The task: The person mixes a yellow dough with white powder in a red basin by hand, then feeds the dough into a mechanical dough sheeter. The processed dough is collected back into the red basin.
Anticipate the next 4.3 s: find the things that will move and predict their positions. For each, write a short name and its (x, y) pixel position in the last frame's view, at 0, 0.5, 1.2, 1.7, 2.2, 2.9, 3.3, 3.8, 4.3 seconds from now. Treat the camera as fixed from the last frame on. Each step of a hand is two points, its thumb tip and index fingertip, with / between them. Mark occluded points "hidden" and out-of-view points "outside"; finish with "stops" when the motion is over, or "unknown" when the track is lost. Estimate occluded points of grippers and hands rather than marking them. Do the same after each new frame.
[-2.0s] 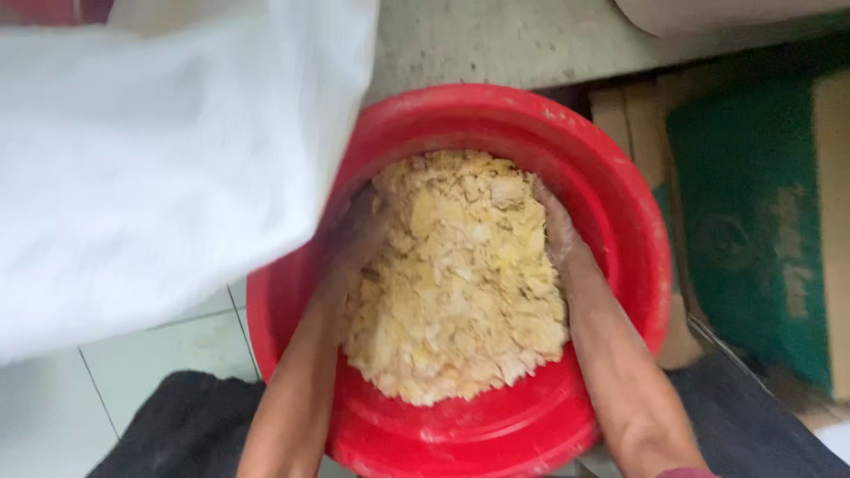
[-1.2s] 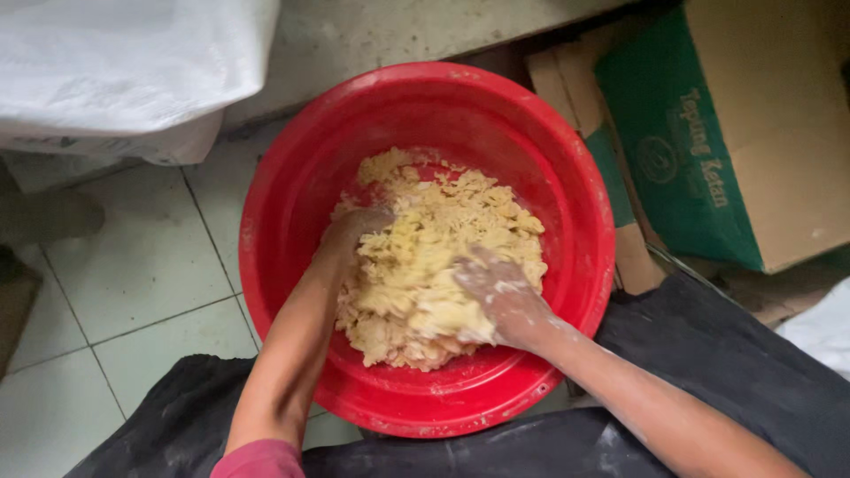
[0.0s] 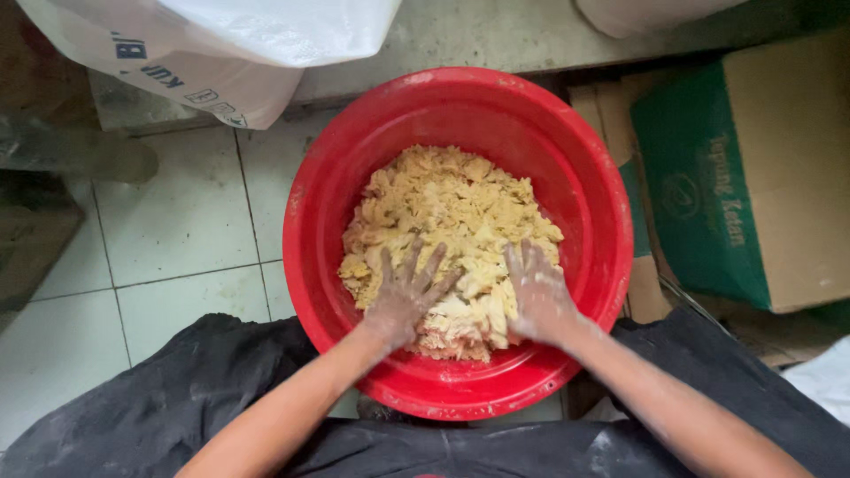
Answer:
crumbly yellow dough mass: (449, 250) (451, 248) (452, 258) (471, 241) (456, 267) (467, 226) (455, 257) stops
left hand: (417, 335)/(463, 264) (434, 217)/(423, 160) (405, 228)/(417, 158) (415, 232)/(410, 203) (381, 237)/(376, 233) (441, 202)/(407, 177) (402, 245)/(392, 246) (368, 194)/(361, 187) (383, 182)/(400, 193)
right hand: (498, 311)/(502, 248) (472, 189)/(488, 175) (536, 275)/(534, 267) (493, 144)/(490, 150) (395, 303)/(419, 262) (514, 159)/(529, 181) (433, 242)/(465, 227) (502, 169)/(489, 180) (441, 196)/(440, 200)

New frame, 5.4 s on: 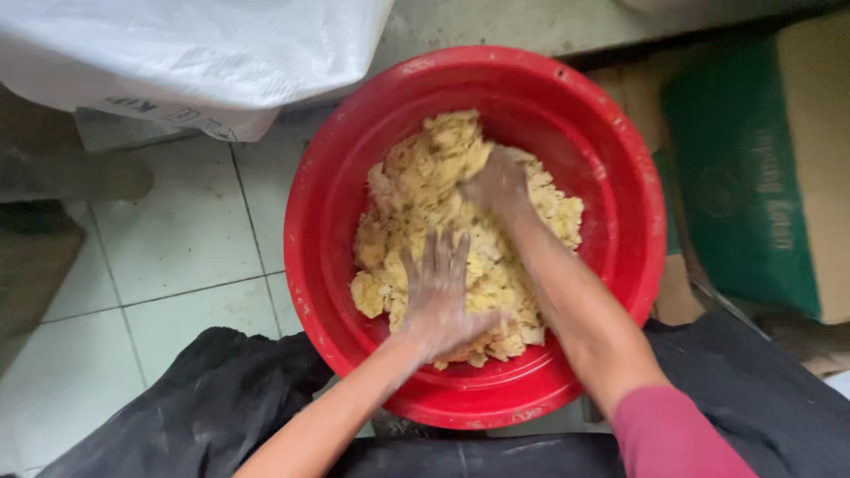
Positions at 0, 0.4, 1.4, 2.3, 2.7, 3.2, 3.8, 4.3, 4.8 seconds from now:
crumbly yellow dough mass: (465, 239) (465, 257) (470, 266) (464, 245) (468, 253) (482, 243) (477, 259) (482, 237) (468, 249)
left hand: (498, 320)/(469, 238) (436, 245)/(397, 179) (463, 201)/(446, 200) (460, 255)/(437, 220) (460, 269)/(452, 182) (448, 276)/(427, 258) (397, 322)/(403, 312) (493, 151)/(472, 130) (450, 197)/(438, 206)
right hand: (466, 178)/(477, 163) (521, 284)/(540, 229) (466, 347)/(437, 282) (442, 214)/(475, 182) (541, 296)/(566, 271) (469, 149)/(486, 145) (452, 333)/(444, 289) (532, 166)/(524, 166) (462, 233)/(482, 229)

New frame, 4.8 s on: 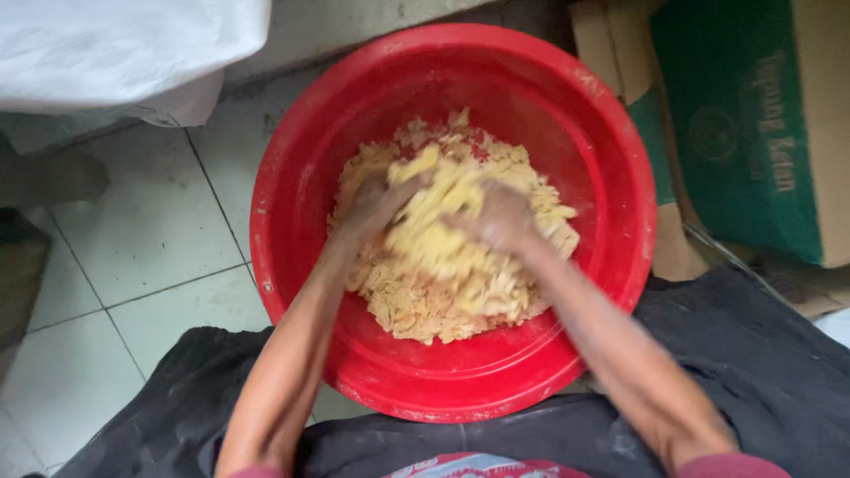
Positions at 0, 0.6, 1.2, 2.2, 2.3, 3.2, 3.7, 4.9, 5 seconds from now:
red plastic basin: (453, 223) (453, 223) (453, 223) (453, 223) (453, 223) (473, 231) (445, 264) (489, 221) (480, 213)
crumbly yellow dough mass: (452, 232) (453, 235) (443, 242) (438, 228) (437, 242) (458, 314) (425, 311) (478, 271) (472, 262)
left hand: (425, 180)/(417, 188) (387, 170)/(356, 142) (428, 133)/(421, 121) (422, 204)/(390, 143) (424, 247)/(402, 186) (417, 286)/(404, 271) (324, 349)/(267, 346) (365, 358)/(332, 373) (361, 355)/(330, 373)
right hand: (443, 217)/(466, 208) (524, 167)/(520, 165) (440, 200)/(459, 164) (471, 204)/(493, 144) (489, 228)/(505, 162) (529, 78)/(534, 47) (531, 128)/(548, 111) (598, 64)/(593, 64) (594, 69)/(588, 66)

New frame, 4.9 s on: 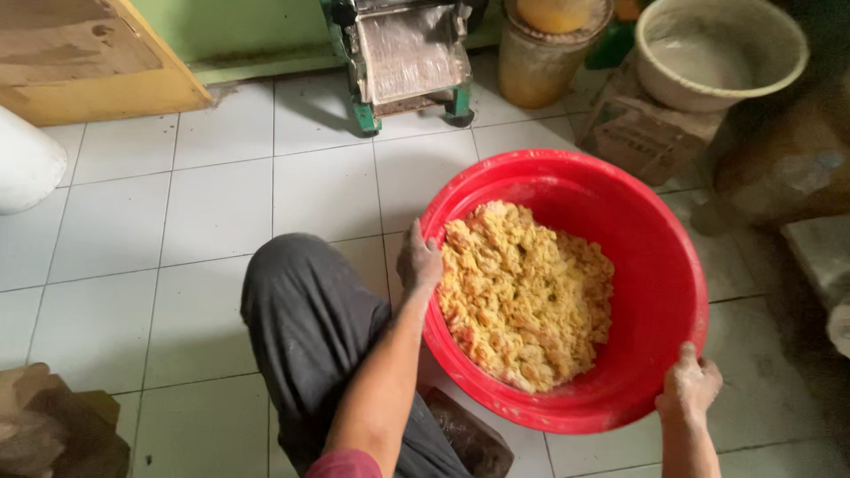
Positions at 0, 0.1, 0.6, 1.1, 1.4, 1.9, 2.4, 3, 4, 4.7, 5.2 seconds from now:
red plastic basin: (563, 291) (565, 285) (554, 287) (550, 287) (551, 282) (567, 272) (554, 282) (614, 216) (633, 191) stops
crumbly yellow dough mass: (523, 296) (527, 291) (530, 295) (528, 294) (521, 288) (530, 287) (530, 290) (591, 233) (598, 222) stops
dark-handled knife: hidden hidden hidden hidden hidden hidden (360, 74) (360, 74) (360, 74) (383, 358) outside
left hand: (433, 237)/(416, 218) (432, 235)/(415, 218) (431, 232)/(409, 229) (430, 232)/(411, 235) (436, 236)/(413, 232) (432, 235)/(416, 238) (427, 244)/(410, 253) (504, 260)/(476, 277) (482, 239)/(461, 236) (366, 77)/(338, 74) outside
right hand: (694, 339)/(688, 347) (688, 342)/(684, 347) (657, 354)/(659, 342) (680, 345)/(680, 333) (681, 241)/(721, 204) (590, 227)/(595, 196) (629, 239)/(644, 199) (732, 208)/(761, 182) (585, 214)/(596, 189) (586, 227)/(591, 214) (578, 232)/(582, 216)

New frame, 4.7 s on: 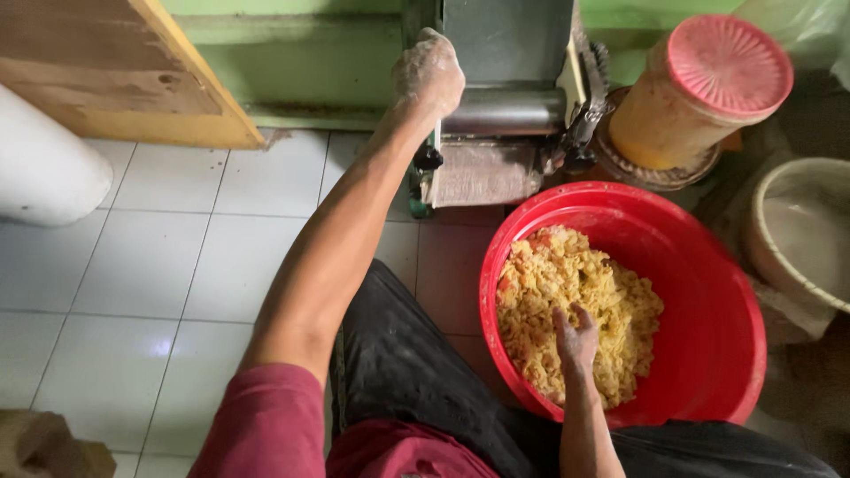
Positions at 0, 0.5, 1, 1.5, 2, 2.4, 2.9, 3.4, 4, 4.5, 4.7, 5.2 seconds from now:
dark-handled knife: (319, 264) (269, 360) (279, 361) stops
portion of yellow dough: hidden hidden hidden hidden hidden (599, 309) (624, 332) (552, 50) (484, 48) (474, 31) (490, 49) (494, 49)
left hand: (446, 54)/(429, 38) (280, 373)/(272, 385) (360, 189)/(356, 176) (358, 125)/(384, 123) (465, 255)/(455, 239) (463, 263)/(457, 247) (486, 298)/(484, 276) (433, 196)/(410, 174) (443, 157)/(420, 145) (473, 74)/(479, 60) (474, 70)/(475, 65) (475, 78)/(480, 85)
right hand: (556, 309)/(575, 304) (547, 307)/(566, 299) (565, 313)/(582, 307) (572, 287)/(618, 255) (564, 289)/(578, 251) (590, 302)/(613, 274) (639, 320)/(629, 299) (564, 23)/(561, 11) (499, 81)/(514, 33) (493, 70)/(498, 52) (512, 73)/(506, 60) (534, 53)/(518, 46)

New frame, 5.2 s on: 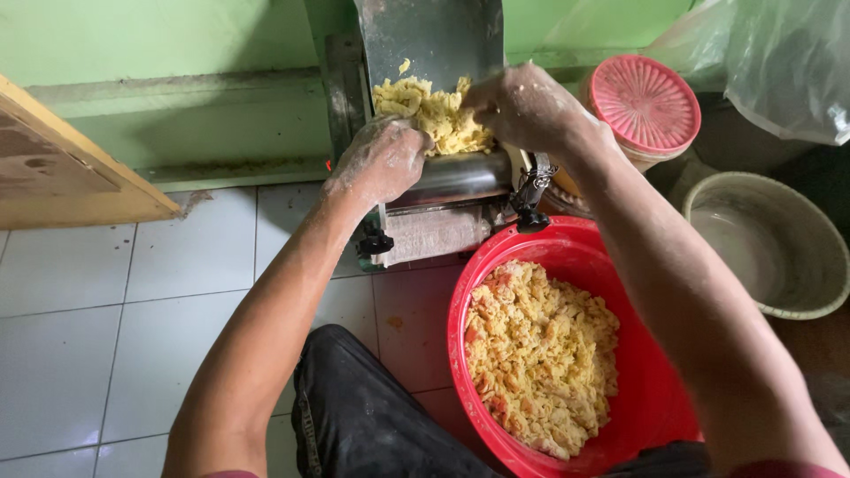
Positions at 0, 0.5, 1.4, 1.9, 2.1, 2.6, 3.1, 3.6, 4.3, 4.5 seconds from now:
portion of yellow dough: (433, 116) (432, 116) (422, 235) (412, 296) stops
portion of yellow dough: hidden hidden hidden hidden hidden (499, 311) (566, 363) (460, 91) (435, 112) (431, 107)
left hand: (418, 150)/(424, 154) (403, 143)/(413, 95) (406, 130)/(415, 123) (418, 138)/(430, 143) (400, 130)/(413, 114) (393, 118)/(411, 106) (396, 117)/(413, 104) (381, 113)/(390, 66) (409, 144)/(416, 148) (406, 128)/(416, 88)
right hand: (476, 119)/(458, 111) (465, 123)/(448, 130) (453, 131)/(432, 130) (605, 271)/(609, 249) (503, 356)/(531, 287) (493, 328)/(500, 286) (572, 371)/(553, 333) (447, 104)/(458, 59) (454, 127)/(449, 94) (439, 137)/(437, 125)

